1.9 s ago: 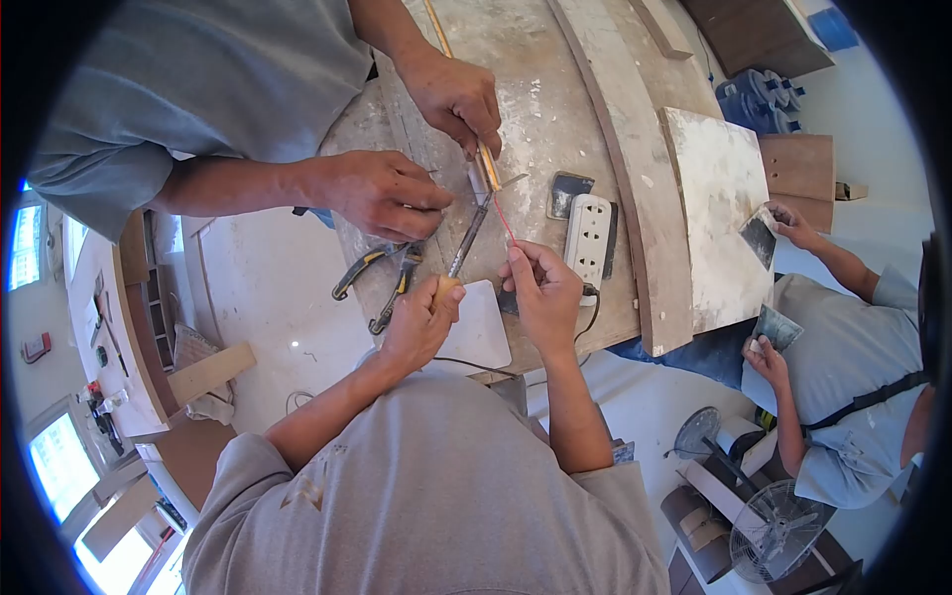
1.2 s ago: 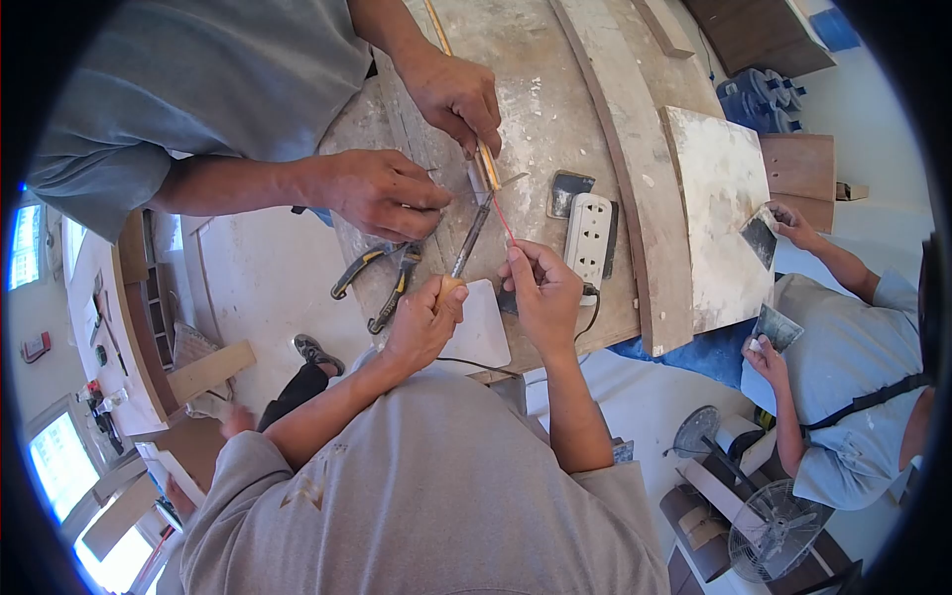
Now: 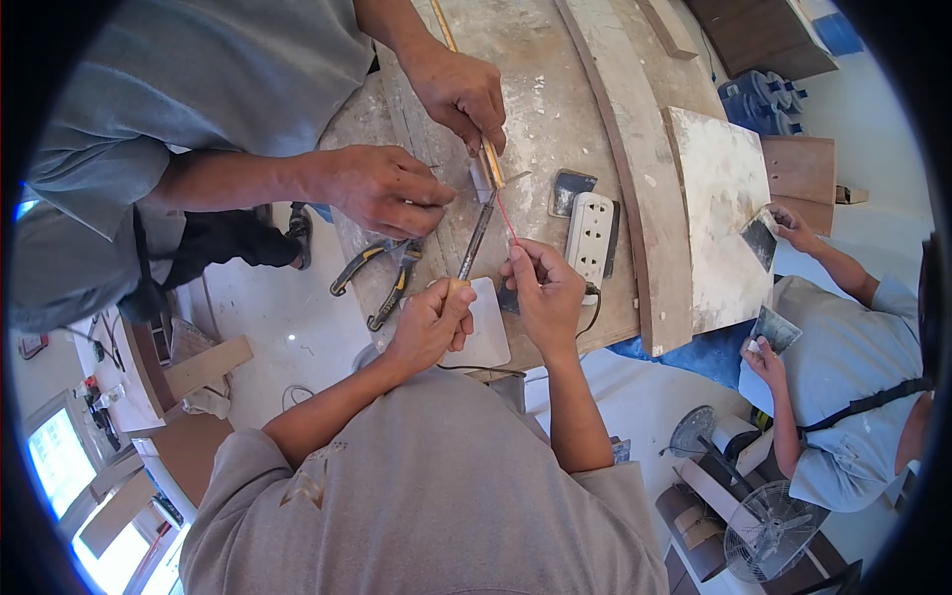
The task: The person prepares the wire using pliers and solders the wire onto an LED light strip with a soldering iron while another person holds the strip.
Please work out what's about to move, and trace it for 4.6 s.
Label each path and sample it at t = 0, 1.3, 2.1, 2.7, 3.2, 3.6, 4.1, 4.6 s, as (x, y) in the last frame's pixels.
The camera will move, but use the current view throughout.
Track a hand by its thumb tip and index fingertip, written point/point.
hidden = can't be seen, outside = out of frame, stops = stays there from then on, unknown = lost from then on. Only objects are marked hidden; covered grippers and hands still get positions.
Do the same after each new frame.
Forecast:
soldering iron with wooden handle: (466, 265) (465, 264) (415, 292) (576, 322) (596, 311) (560, 289) (551, 278) (548, 276)
short red wire: (507, 220) (509, 220) (493, 247) (493, 247) (493, 247) (493, 247) (495, 242) (482, 244)
left hand: (469, 288)/(471, 307) (473, 289)/(460, 309) (423, 318)/(422, 308) (531, 353)/(534, 344) (494, 334)/(495, 328) (482, 327)/(481, 320) (479, 326)/(479, 320) (465, 261)/(459, 260)
right hand: (515, 250)/(511, 244) (517, 252)/(515, 245) (483, 334)/(483, 307) (545, 346)/(538, 315) (553, 317)/(558, 297) (503, 291)/(508, 283) (499, 279)/(496, 277) (492, 279)/(493, 281)

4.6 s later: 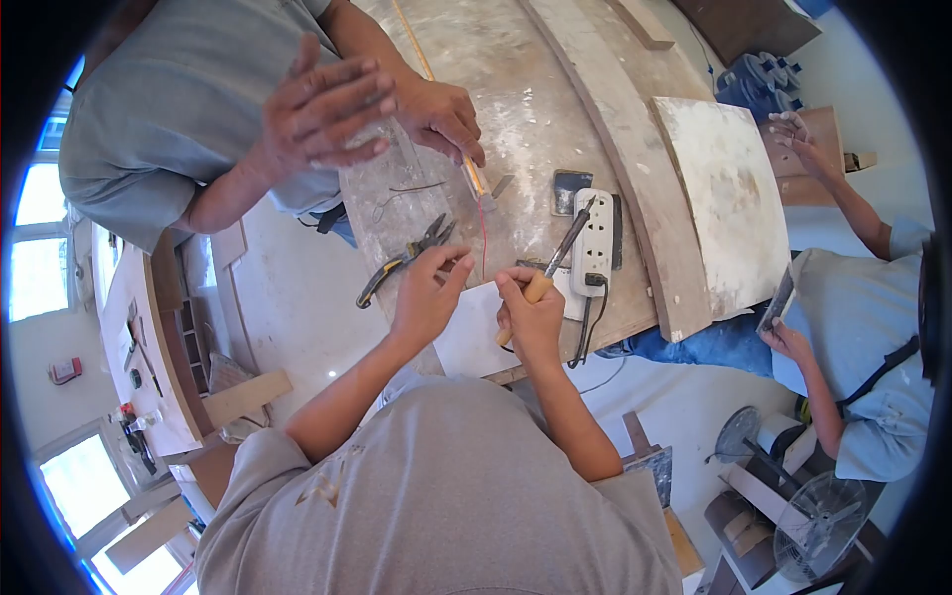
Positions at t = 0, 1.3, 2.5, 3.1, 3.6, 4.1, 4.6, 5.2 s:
soldering iron with wooden handle: (552, 268) (563, 324) (574, 321) (549, 306) (609, 331) (553, 320) (523, 309) (503, 301)
short red wire: (485, 242) (482, 264) (468, 271) stops
short black wire: (418, 187) (418, 187) (425, 187) (447, 307) (447, 343) (386, 261) (398, 262) (419, 235)
left hand: (470, 259)/(467, 260) (483, 295)/(484, 315) (422, 191)/(420, 184) (428, 316)/(427, 311) (437, 349)/(439, 342) (383, 264)/(379, 265) (386, 266)/(388, 264) (413, 242)/(418, 247)
right hand: (498, 275)/(501, 278) (517, 323)/(516, 322) (525, 319)/(527, 316) (486, 318)/(484, 303) (551, 332)/(549, 330) (524, 333)/(524, 319) (522, 335)/(528, 308) (507, 323)/(509, 300)

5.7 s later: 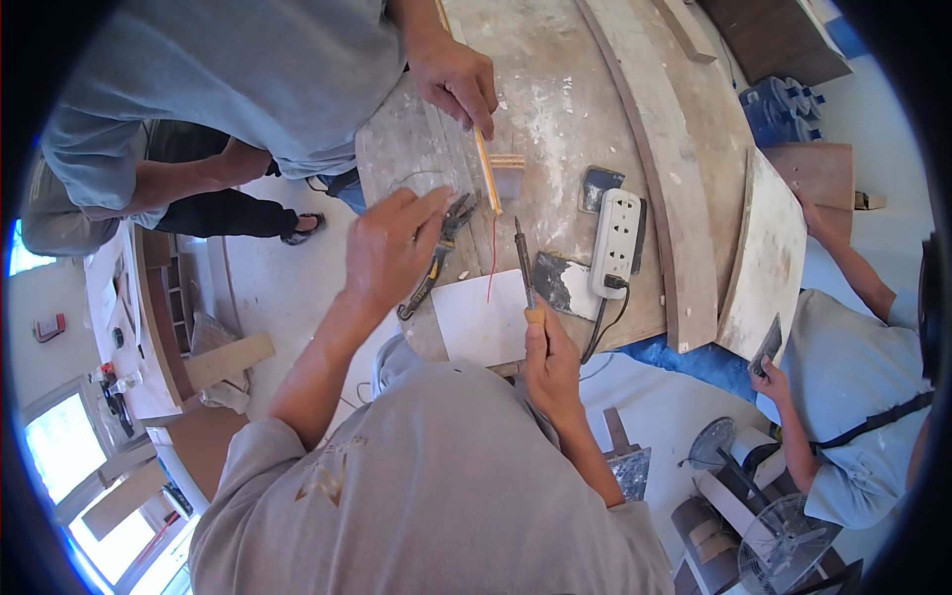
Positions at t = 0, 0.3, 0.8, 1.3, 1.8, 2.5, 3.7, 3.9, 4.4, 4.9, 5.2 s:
soldering iron with wooden handle: (531, 300) (528, 296) (522, 294) (522, 295) (523, 296) (523, 296) (522, 294) (521, 295) (531, 292) (555, 283) (566, 298)
short black wire: (451, 190) (467, 184) (452, 201) (452, 203) (451, 207) (451, 208) (449, 208) (447, 208) (444, 211) (410, 177) (394, 161)
left hand: (442, 210)/(443, 199) (459, 194)/(454, 190) (446, 208)/(444, 208) (446, 212)/(445, 210) (446, 217)/(444, 217) (445, 219)/(444, 219) (444, 219)/(443, 219) (441, 220)/(439, 220) (437, 218)/(438, 219) (410, 206)/(411, 200) (399, 163)/(399, 168)

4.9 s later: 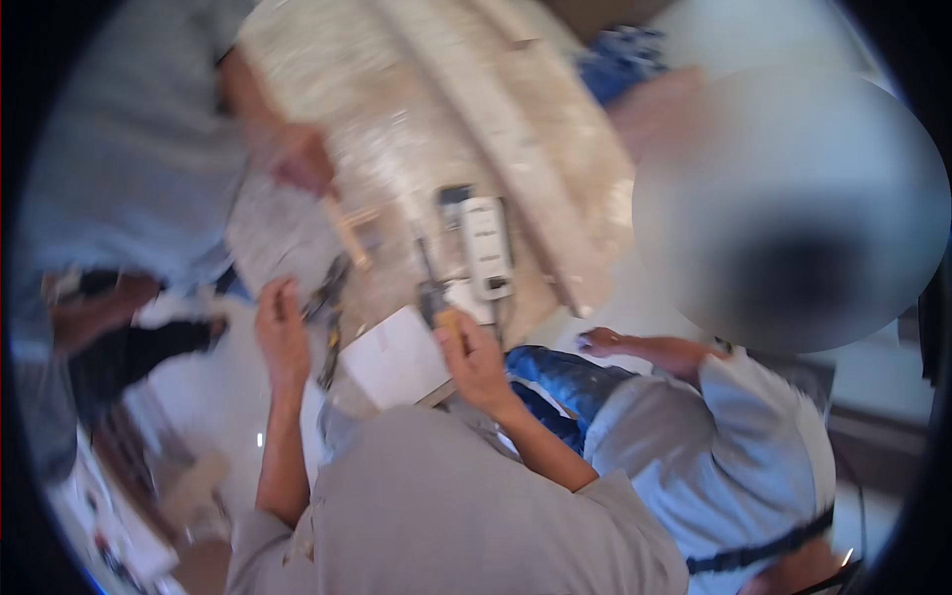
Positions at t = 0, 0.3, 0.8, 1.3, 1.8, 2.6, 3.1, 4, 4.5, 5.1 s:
soldering iron with wooden handle: (440, 306) (452, 317) (453, 333) (422, 353) (439, 330) (466, 295) (489, 280) (482, 463) (422, 449) (496, 358)
short black wire: (283, 258) (265, 247) (264, 251) (262, 255) (262, 253) (261, 250) (374, 294) (335, 452) hidden hidden
thin silver solder wire: hidden hidden hidden hidden hidden (273, 260) (426, 319) (388, 474) hidden hidden
left hand: (291, 285)/(290, 279) (270, 247)/(272, 251) (274, 241)/(282, 238) (264, 266)/(283, 264) (262, 285)/(275, 267) (285, 265)/(278, 264) (412, 328)/(400, 325) (379, 476)/(364, 469) (378, 466)/(389, 461) (424, 471)/(440, 457)
right hand: (441, 333)/(443, 312) (444, 345)/(458, 321) (431, 363)/(453, 347) (405, 380)/(423, 369) (449, 388)/(461, 371) (427, 326)/(429, 314) (437, 310)/(429, 305) (424, 459)/(421, 449) (381, 468)/(393, 470) (447, 385)/(450, 373)

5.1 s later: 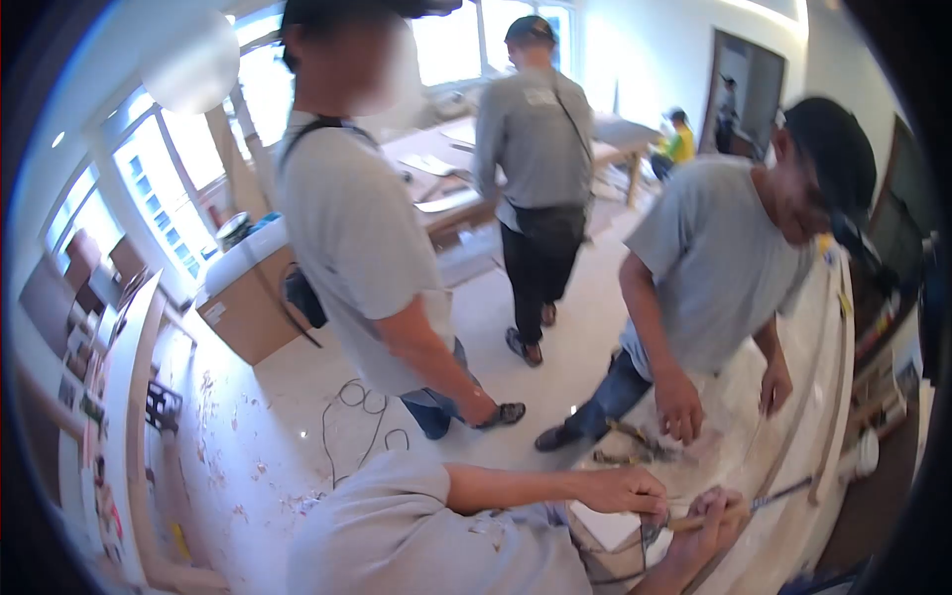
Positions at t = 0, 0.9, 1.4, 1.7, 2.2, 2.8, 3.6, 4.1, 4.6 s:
soldering iron with wooden handle: (739, 509) (743, 532) (746, 532) (731, 545) (723, 533) (737, 523) (683, 506) stops
short black wire: hidden hidden (654, 496) (628, 483) (647, 513) (674, 480) (702, 460) stops
thin silver solder wire: hidden (680, 512) (676, 515) (652, 512) (675, 524) (679, 490) (711, 462) stops
left hand: (661, 504)/(656, 516) (654, 489)/(648, 485) (641, 511)/(634, 514) (619, 499)/(617, 497) (643, 531)/(639, 529) (676, 487)/(671, 488) (698, 464)/(697, 460) stops
right hand: (718, 496)/(720, 498) (726, 514)/(722, 515) (726, 516)/(722, 517) (709, 530)/(703, 531) (706, 520)/(701, 518) (723, 510)/(717, 508) (676, 517)/(679, 513) stops

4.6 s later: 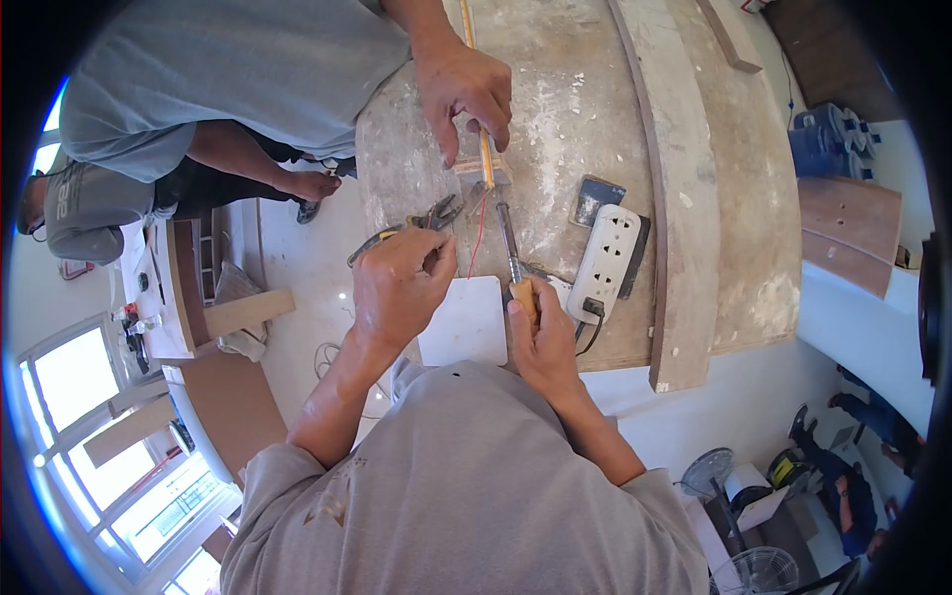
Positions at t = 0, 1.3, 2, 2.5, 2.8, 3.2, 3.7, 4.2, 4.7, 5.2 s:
soldering iron with wooden handle: (518, 274) (537, 265) (536, 264) (537, 264) (537, 263) (538, 263) (543, 268) (548, 282) (577, 295) (550, 262)
short black wire: (451, 229) (434, 216) (435, 217) (435, 217) (434, 216) (434, 216) (414, 204) (415, 235) (410, 259) (467, 299)
thin silver solder wire: (472, 213) (468, 218) (470, 219) (470, 217) (471, 217) (472, 215) (454, 212) (443, 225) (440, 248) (491, 293)
left hand: (449, 247)/(442, 246) (447, 248)/(438, 252) (448, 247)/(440, 250) (450, 247)/(442, 251) (451, 247)/(445, 247) (452, 245)/(445, 245) (434, 232)/(429, 229) (419, 247)/(415, 245) (416, 271)/(414, 255) (477, 306)/(478, 307)
right hand: (516, 304)/(526, 279) (538, 297)/(552, 265) stops

